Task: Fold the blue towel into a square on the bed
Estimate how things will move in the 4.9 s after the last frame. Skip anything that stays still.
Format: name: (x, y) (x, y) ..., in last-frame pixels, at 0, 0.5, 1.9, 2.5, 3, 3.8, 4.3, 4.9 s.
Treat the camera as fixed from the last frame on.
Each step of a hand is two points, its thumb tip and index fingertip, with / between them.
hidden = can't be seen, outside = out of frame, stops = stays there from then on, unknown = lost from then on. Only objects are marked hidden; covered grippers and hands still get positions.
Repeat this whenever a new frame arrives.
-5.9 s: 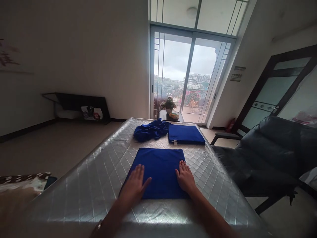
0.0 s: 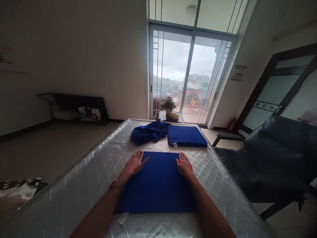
left hand: (148, 158)/(143, 152) (149, 158)/(143, 152) (164, 165)/(158, 157) (146, 161)/(139, 154) (146, 161)/(138, 153) (165, 175)/(161, 164) (145, 173)/(139, 163) (168, 181)/(165, 169)
right hand: (177, 159)/(180, 153) (177, 161)/(180, 153) (177, 163)/(180, 157) (177, 165)/(180, 158) (176, 171)/(180, 163) (177, 172)/(180, 163) (178, 173)/(180, 164) (179, 180)/(181, 170)

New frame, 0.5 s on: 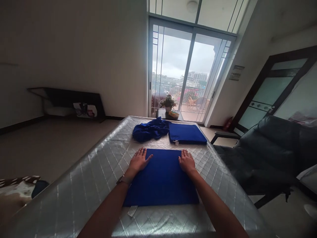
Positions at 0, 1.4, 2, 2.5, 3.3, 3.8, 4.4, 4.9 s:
left hand: (152, 155)/(145, 149) (167, 161)/(161, 154) (149, 158)/(142, 151) (149, 158)/(141, 151) (169, 171)/(164, 161) (149, 169)/(142, 160) (172, 177)/(168, 165) (171, 181)/(167, 168)
right hand: (179, 157)/(182, 150) (179, 160)/(181, 154) (179, 161)/(182, 155) (179, 167)/(182, 160) (179, 168)/(182, 160) (181, 169)/(183, 160) (181, 176)/(183, 166) (182, 176)/(183, 167)

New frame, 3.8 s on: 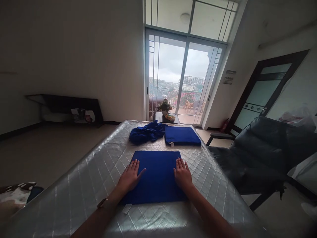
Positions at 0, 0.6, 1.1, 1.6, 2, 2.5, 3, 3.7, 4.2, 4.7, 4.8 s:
left hand: (144, 170)/(139, 162) (166, 176)/(163, 165) (165, 180)/(162, 168) (144, 180)/(137, 169) (148, 180)/(142, 168) (175, 193)/(173, 177) (137, 196)/(133, 181) (166, 198)/(166, 180) (163, 199)/(165, 182) (138, 198)/(133, 181) (139, 199)/(133, 182)
right hand: (175, 169)/(177, 161) (176, 175)/(178, 167) (176, 175)/(178, 167) (177, 177)/(179, 168) (177, 185)/(180, 175) (177, 186)/(178, 175) (178, 186)/(179, 175) (175, 193)/(177, 181) (174, 191)/(175, 181) (176, 192)/(178, 181) (177, 193)/(179, 181)

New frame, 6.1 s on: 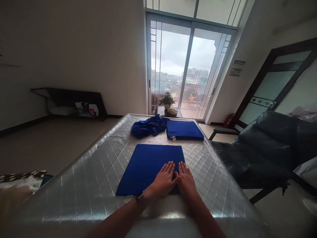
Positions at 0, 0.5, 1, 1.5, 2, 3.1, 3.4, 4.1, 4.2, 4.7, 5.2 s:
left hand: (180, 178)/(177, 164) (142, 175)/(137, 164) (142, 176)/(136, 164) (162, 173)/(157, 161) (171, 165)/(167, 155) (143, 160)/(137, 153) (143, 159)/(137, 150) (173, 152)/(170, 147) (166, 151)/(163, 146) (147, 149)/(141, 144) (147, 149)/(141, 144)

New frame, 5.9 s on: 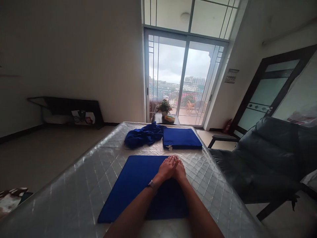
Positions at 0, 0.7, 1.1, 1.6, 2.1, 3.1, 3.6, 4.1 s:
left hand: (178, 163)/(176, 157) (143, 162)/(138, 155) (142, 161)/(137, 155) (143, 162)/(137, 155) (155, 168)/(152, 158) (138, 168)/(134, 160) stops
right hand: (171, 166)/(172, 157) (171, 162)/(173, 156) (171, 162)/(173, 156) (170, 167)/(174, 160) (170, 168)/(173, 161) (171, 167)/(173, 161) (169, 170)/(174, 163) (170, 175)/(175, 167)

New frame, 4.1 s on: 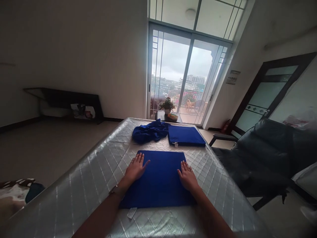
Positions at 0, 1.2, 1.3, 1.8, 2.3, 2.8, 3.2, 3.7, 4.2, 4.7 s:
left hand: (148, 161)/(143, 155) (153, 173)/(147, 162) (149, 173)/(142, 163) (147, 173)/(141, 163) (177, 183)/(173, 169) (156, 182)/(152, 169) unknown

